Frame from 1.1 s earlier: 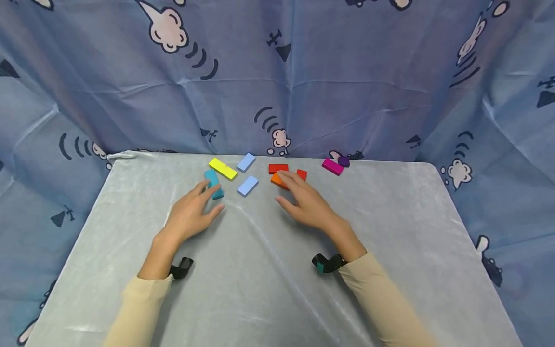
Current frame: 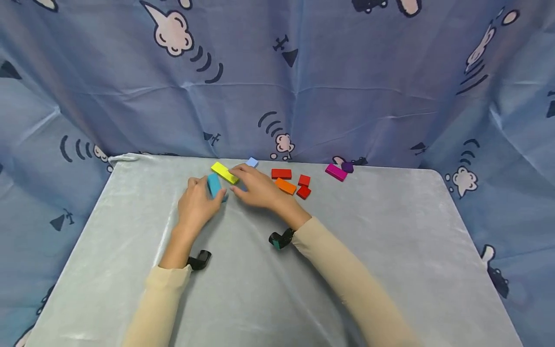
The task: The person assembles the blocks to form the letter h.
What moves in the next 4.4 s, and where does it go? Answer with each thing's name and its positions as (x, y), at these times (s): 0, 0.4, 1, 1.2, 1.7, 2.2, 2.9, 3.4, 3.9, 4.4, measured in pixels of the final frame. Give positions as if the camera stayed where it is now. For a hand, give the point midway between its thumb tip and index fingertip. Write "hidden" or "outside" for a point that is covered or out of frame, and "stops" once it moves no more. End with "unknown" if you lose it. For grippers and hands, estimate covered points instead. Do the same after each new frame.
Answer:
teal rectangular block: (216, 187) (215, 188) (216, 188) (216, 188) (213, 188) (210, 192) (213, 194) (209, 208) (218, 242) (228, 264)
yellow rectangular block: (225, 173) (220, 168) (224, 171) (226, 172) (232, 178) (230, 175) (239, 187) (250, 196) (254, 215) (253, 229)
left hand: (224, 182) (221, 187) (226, 187) (227, 188) (221, 195) (216, 198) (221, 194) (219, 209) (228, 243) (240, 266)
right hand: (239, 179) (227, 180) (233, 177) (237, 178) (245, 182) (242, 178) (251, 185) (261, 197) (264, 213) (264, 227)

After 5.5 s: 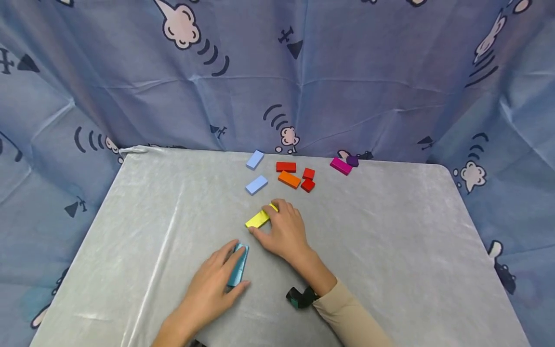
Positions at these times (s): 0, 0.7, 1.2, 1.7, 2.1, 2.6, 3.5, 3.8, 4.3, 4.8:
teal rectangular block: (238, 265) (239, 266) (241, 272) (251, 271) stops
yellow rectangular block: (261, 217) (261, 217) (261, 215) (264, 217) (260, 222) (260, 222) (256, 230) stops
left hand: (256, 263) (255, 266) (258, 271) (267, 275) (268, 277) stops
right hand: (267, 218) (268, 219) (267, 218) (271, 219) (268, 223) (268, 226) (261, 231) stops

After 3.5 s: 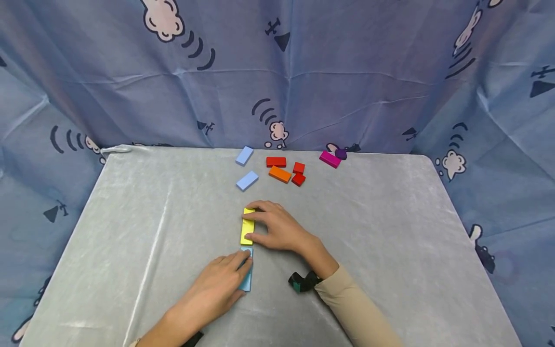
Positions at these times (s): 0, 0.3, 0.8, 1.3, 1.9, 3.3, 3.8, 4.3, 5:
left hand: (258, 274) (259, 274) (260, 275) (260, 275) (263, 266) (263, 244) stops
right hand: (253, 227) (253, 230) (253, 230) (254, 229) (257, 223) (265, 201) (262, 191) (255, 185) (254, 182)

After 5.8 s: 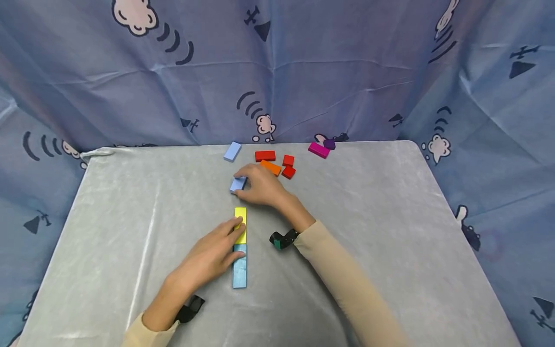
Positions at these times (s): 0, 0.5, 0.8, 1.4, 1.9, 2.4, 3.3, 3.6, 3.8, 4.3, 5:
light blue rectangular block: (238, 183) (244, 192) (243, 194) stops
right hand: (245, 185) (251, 193) (251, 195) (249, 198) (249, 200) (248, 200) (248, 198) (249, 191) (248, 186) (244, 170) (238, 155)

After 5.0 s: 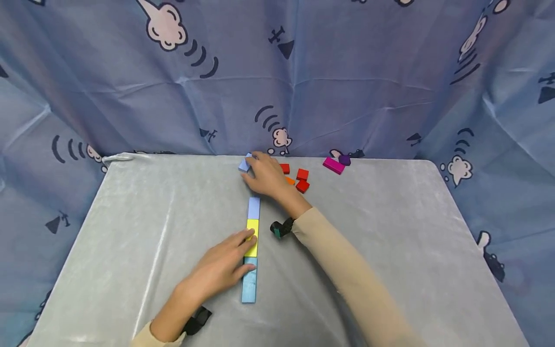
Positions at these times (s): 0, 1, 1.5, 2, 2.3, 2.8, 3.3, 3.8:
light blue rectangular block: (246, 163) (249, 164) (254, 178) (253, 186) (251, 187) (252, 187) stops
right hand: (254, 166) (256, 164) (262, 181) (261, 188) stops

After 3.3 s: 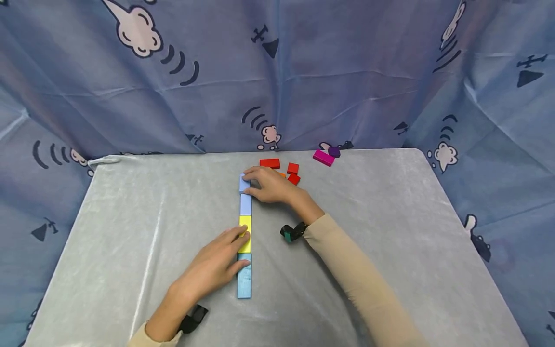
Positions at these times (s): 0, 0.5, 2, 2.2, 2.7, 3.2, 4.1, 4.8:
orange rectangular block: (282, 174) (282, 174) (282, 174) (282, 174) (275, 175) (268, 175) (272, 181) (270, 185)
right hand: (253, 185) (254, 187) (253, 188) (256, 187) (270, 181) (275, 182) stops

